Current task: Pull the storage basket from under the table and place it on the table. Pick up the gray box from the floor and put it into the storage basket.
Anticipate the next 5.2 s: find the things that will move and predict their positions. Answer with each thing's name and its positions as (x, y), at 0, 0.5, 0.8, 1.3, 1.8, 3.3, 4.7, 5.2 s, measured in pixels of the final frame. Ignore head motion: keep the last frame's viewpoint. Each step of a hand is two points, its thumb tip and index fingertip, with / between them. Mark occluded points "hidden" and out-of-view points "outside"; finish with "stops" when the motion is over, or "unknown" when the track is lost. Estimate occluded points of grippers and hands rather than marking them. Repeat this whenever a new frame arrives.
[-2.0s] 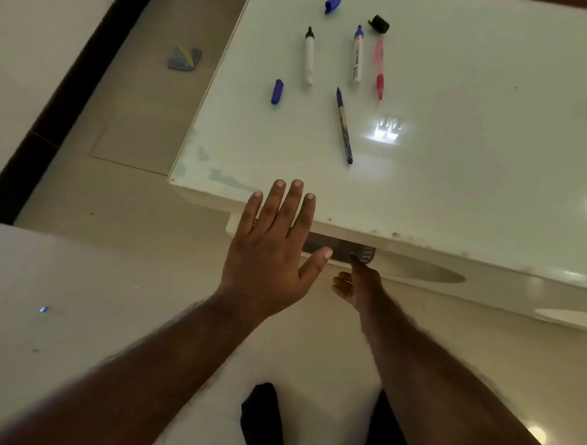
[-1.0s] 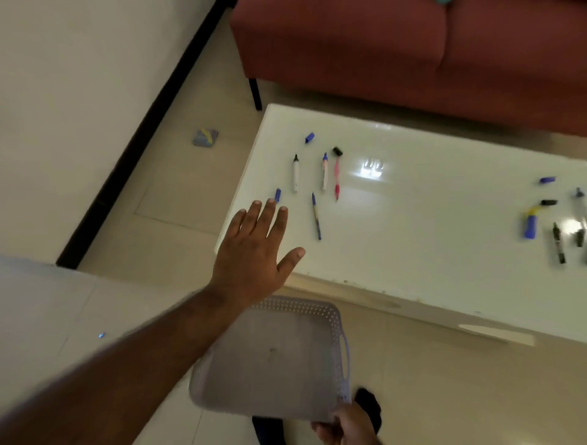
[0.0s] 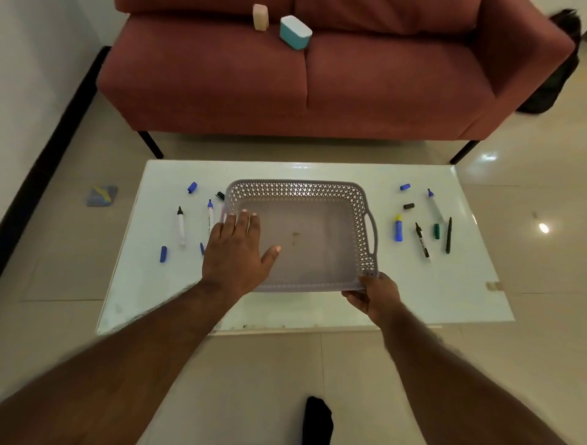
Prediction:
gray perforated storage basket: (298, 237) (314, 249) (314, 249) (309, 241) stops
gray square box: (102, 195) (102, 195) (102, 195) (102, 195) (102, 195) (102, 195) (102, 195) (91, 202)
left hand: (275, 244)/(251, 218) (290, 246)/(268, 220) (294, 247)/(272, 221) (265, 192)/(228, 163) unknown
right hand: (359, 278)/(357, 276) (369, 278)/(368, 279) (369, 270)/(379, 288) (317, 195)/(336, 172) unknown

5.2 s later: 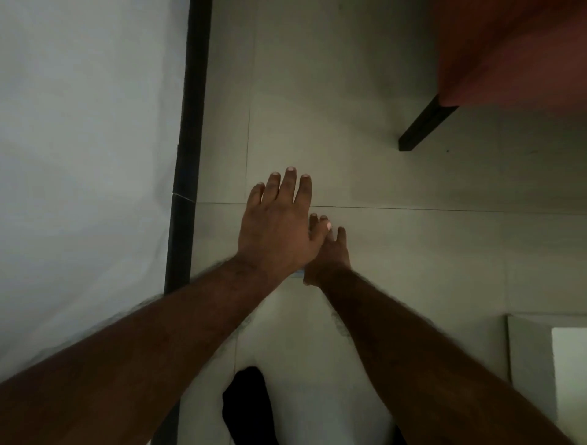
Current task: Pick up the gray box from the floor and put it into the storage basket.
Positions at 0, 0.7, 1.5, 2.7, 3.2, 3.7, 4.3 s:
gray square box: (300, 273) (398, 143) hidden hidden hidden hidden hidden
left hand: (328, 218)/(305, 171) (475, 80)/(380, 1) unknown
right hand: (304, 276)/(304, 220) (365, 201)/(460, 82) unknown

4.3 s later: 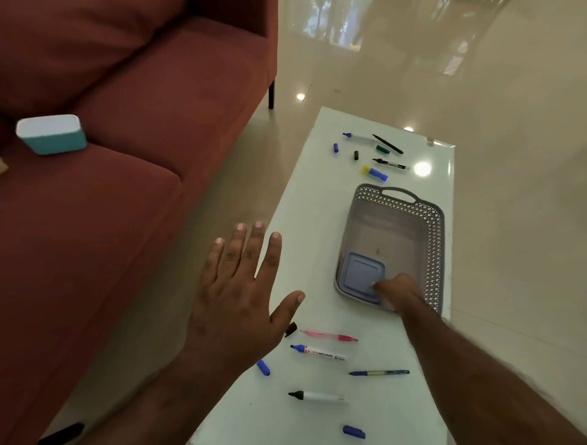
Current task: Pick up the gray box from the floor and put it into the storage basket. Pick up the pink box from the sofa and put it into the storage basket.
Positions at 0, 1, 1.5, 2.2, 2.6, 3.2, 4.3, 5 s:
small pink box: (3, 166) (3, 166) (3, 166) (3, 166) (3, 166) (4, 161) (225, 196) (297, 308)
left hand: (293, 292)/(271, 234) outside outside outside outside outside (109, 184)/(120, 166) (192, 270)/(220, 243)
right hand: (374, 288)/(387, 293) outside outside outside outside outside (205, 173)/(204, 179) (293, 285)/(297, 285)

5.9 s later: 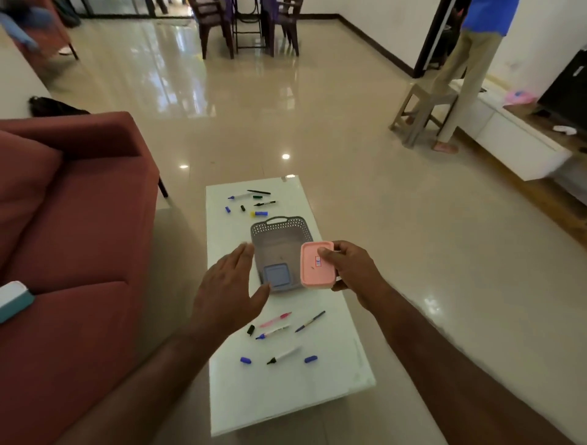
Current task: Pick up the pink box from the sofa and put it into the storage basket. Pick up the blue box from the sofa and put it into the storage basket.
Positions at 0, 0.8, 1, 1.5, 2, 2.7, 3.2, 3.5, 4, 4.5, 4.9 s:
small pink box: (317, 264) (356, 252) (356, 236) (326, 224) (291, 223) (267, 235) stops
left hand: (269, 283)/(248, 243) (315, 260)/(290, 225) (324, 250)/(295, 221) (306, 248)/(276, 229) (296, 246)/(270, 235) (279, 248)/(260, 239) (277, 252)/(258, 245) (275, 254)/(255, 245) (251, 252)/(227, 244) (222, 252)/(183, 233) (210, 291)/(154, 281)
right hand: (322, 250)/(321, 250) (358, 238)/(355, 237) (356, 224)/(352, 224) (326, 218)/(325, 216) (293, 222)/(293, 221) (269, 237)/(269, 238) (266, 235)/(268, 236) (268, 237)/(269, 237) (258, 236)/(260, 233) (253, 221)/(245, 190) (238, 258)/(223, 219)

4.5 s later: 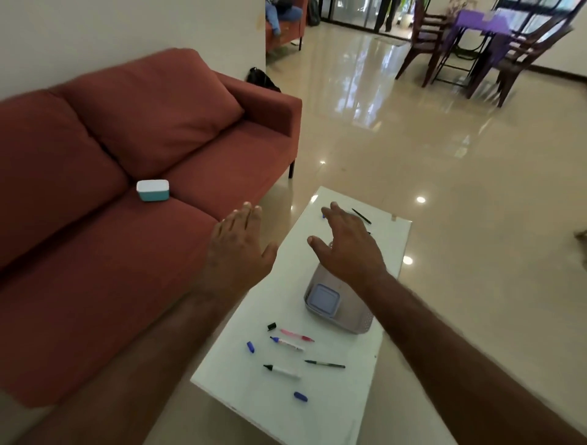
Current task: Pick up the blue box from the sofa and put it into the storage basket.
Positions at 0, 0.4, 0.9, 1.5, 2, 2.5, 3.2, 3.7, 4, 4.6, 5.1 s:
blue box with white lid: (153, 190) (153, 190) (153, 190) (153, 190) (153, 190) (153, 190) (153, 188) (163, 203) (163, 205) (126, 144) (64, 106)
left hand: (272, 245)/(254, 210) (232, 267)/(204, 232) (107, 272)/(82, 231) (30, 244)/(18, 209) (27, 185)/(16, 160) (44, 162)/(39, 147) (129, 171)/(121, 164) (142, 183)/(140, 193) (139, 183)/(136, 185) (72, 108)/(73, 121) outside
right hand: (312, 235)/(325, 205) (271, 258)/(285, 217) (147, 267)/(171, 224) (73, 226)/(104, 197) (63, 179)/(89, 153) (79, 159)/(103, 139) (144, 170)/(154, 167) (157, 181)/(164, 186) (159, 184)/(164, 186) (108, 116)/(114, 119) (10, 69)/(15, 65)

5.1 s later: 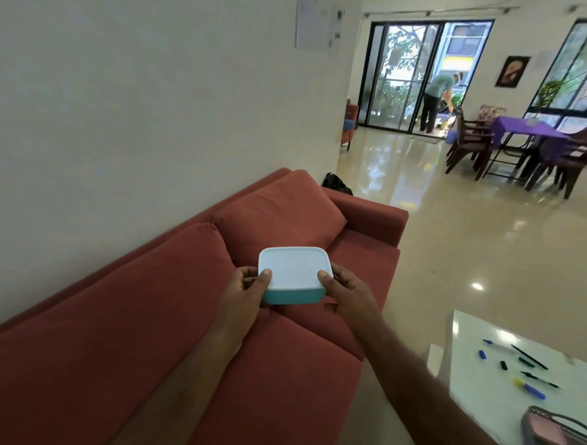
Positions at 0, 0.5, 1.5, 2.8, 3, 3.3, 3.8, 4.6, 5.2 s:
blue box with white lid: (294, 274) (370, 290) outside hidden hidden hidden hidden outside outside
left hand: (266, 269)/(264, 269) (355, 287)/(349, 284) outside unknown
right hand: (321, 274)/(317, 264) (440, 311)/(430, 292) outside unknown

